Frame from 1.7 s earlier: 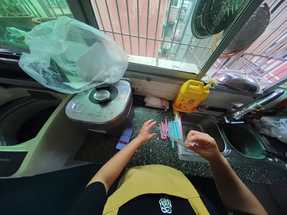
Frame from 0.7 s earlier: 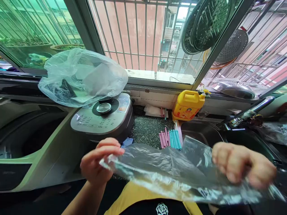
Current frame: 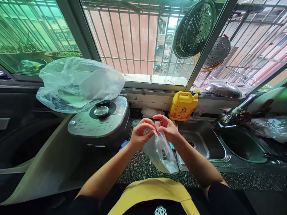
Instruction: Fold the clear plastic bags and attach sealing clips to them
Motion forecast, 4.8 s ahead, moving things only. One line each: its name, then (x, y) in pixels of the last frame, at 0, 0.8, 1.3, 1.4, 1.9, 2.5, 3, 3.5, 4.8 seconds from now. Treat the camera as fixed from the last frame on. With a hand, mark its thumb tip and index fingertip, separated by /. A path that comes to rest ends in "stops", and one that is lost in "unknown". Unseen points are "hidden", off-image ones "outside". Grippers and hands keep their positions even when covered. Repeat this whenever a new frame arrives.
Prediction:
small clear plastic bag: (161, 152) (152, 138) (152, 135) (150, 135) (160, 125) (159, 132) (160, 140) (156, 139) (153, 156)
left hand: (156, 133)/(154, 132) (151, 127)/(150, 129) (150, 129)/(147, 129) (143, 121)/(141, 118) (147, 149)/(151, 150) (146, 148)/(144, 152) (147, 143)/(147, 147) (142, 141)/(140, 144) (154, 136)/(150, 137)
right hand: (159, 128)/(153, 118) (165, 153)/(164, 140) (163, 141)/(166, 142) (162, 140)/(169, 143) (171, 130)/(176, 135) (172, 133)/(177, 137) (170, 137)/(176, 139) (172, 132)/(173, 138) (157, 146)/(157, 148)

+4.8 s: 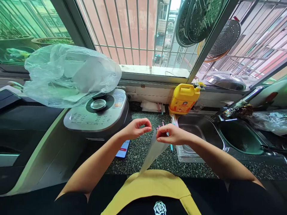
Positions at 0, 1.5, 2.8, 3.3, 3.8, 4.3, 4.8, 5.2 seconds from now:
small clear plastic bag: (153, 150) (130, 156) (135, 148) (144, 144) (157, 143) (162, 146) (158, 142) (159, 139)
left hand: (154, 130)/(150, 131) (135, 144)/(136, 148) (120, 147)/(124, 146) (131, 142)/(133, 145) (160, 146)/(159, 139) (160, 146)/(158, 140) (143, 139)/(144, 142) (145, 134)/(146, 137)
right hand: (157, 140)/(157, 142) (138, 144)/(139, 142) (150, 137)/(148, 132) (156, 137)/(161, 139) (161, 141)/(165, 143) (163, 139)/(166, 142) (168, 134)/(170, 136) (168, 137)/(170, 127)

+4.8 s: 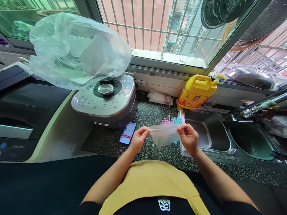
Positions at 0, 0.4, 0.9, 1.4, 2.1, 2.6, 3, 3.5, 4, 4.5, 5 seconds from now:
small clear plastic bag: (165, 134) (167, 132) (162, 128) (167, 132) (154, 137) (158, 132) (160, 132) (160, 126) (163, 124) (168, 128) (167, 121)
left hand: (150, 130)/(150, 133) (152, 125)/(153, 128) (158, 128)/(156, 127) (163, 128)/(159, 134) (146, 127)/(147, 127) (152, 133)/(150, 138) (156, 133)/(155, 123) (152, 120)/(152, 122) (162, 119)/(162, 107) (170, 116)/(168, 117) (157, 111)/(157, 103)
right hand: (177, 128)/(178, 130) (177, 131)/(180, 121) (165, 127)/(167, 131) (165, 121)/(167, 125) (159, 129)/(159, 131) (165, 122)/(166, 124) (164, 120)/(165, 124) (174, 126)/(172, 122) (166, 122)/(167, 124) (169, 118)/(170, 120) (177, 115)/(177, 118)

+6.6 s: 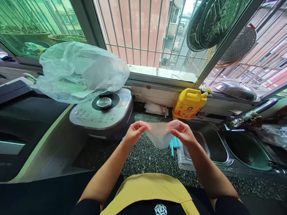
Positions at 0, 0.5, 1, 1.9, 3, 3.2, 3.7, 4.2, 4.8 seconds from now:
small clear plastic bag: (160, 134) (159, 137) (162, 141) (162, 154) (157, 150) (155, 142) (157, 139) (158, 146) (160, 145)
left hand: (147, 127)/(148, 129) (146, 124)/(146, 125) (141, 134)/(143, 134) (163, 141)/(164, 142) (159, 139)/(158, 140) (157, 135)/(156, 135) (154, 139)/(153, 136) (161, 134)/(160, 137) (162, 135)/(163, 136)
right hand: (170, 131)/(167, 129) (171, 125)/(170, 127) (185, 140)/(179, 139) (166, 141)/(162, 139) (162, 135)/(157, 130) (172, 139)/(171, 136) (165, 138)/(166, 143) (169, 141)/(171, 143) (170, 135)/(174, 142)

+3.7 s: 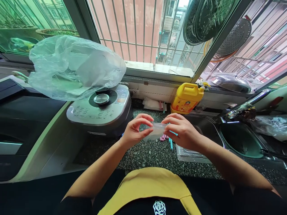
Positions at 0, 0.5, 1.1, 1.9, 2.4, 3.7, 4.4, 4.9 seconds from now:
small clear plastic bag: (156, 131) (157, 138) (160, 137) (161, 135) (158, 136) (155, 136) (158, 131) (159, 138)
left hand: (154, 131)/(152, 128) (160, 127)/(159, 130) (160, 127)/(161, 129) (161, 129)/(161, 133) (160, 126)/(158, 125) (159, 123)/(157, 122) (158, 116)/(158, 106) (166, 131)/(161, 134)
right hand: (164, 130)/(165, 134) (168, 133)/(170, 135) (169, 128)/(173, 133) (166, 129)/(169, 132) (163, 131)/(166, 136) (157, 127)/(157, 130) (162, 125)/(164, 130) (164, 128)/(165, 126)

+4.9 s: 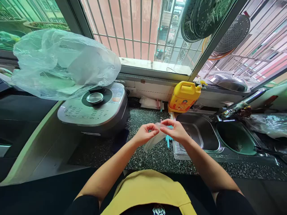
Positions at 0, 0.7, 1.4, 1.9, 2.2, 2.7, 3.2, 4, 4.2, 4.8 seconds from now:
small clear plastic bag: (155, 139) (153, 139) (148, 140) (149, 134) (147, 134) (144, 135) (145, 136) (142, 132) (142, 132) (147, 133)
pink sealing clip: hidden hidden hidden hidden hidden hidden hidden hidden (159, 129) (150, 136)
left hand: (162, 131)/(157, 134) (149, 140)/(148, 132) (148, 139)/(150, 130) (146, 135)/(152, 134) (146, 132)/(148, 126) (144, 133)/(148, 131) (143, 134)/(149, 135) (138, 134)/(143, 134) (139, 134)/(143, 133) (144, 130)/(147, 138)
right hand: (160, 128)/(161, 126) (156, 136)/(158, 138) (153, 128)/(154, 131) (152, 125)/(151, 124) (147, 139)/(149, 143) (147, 150)/(146, 153) (151, 132)/(150, 130) (161, 129)/(161, 130) (157, 132)/(159, 131) (157, 140)/(154, 139)

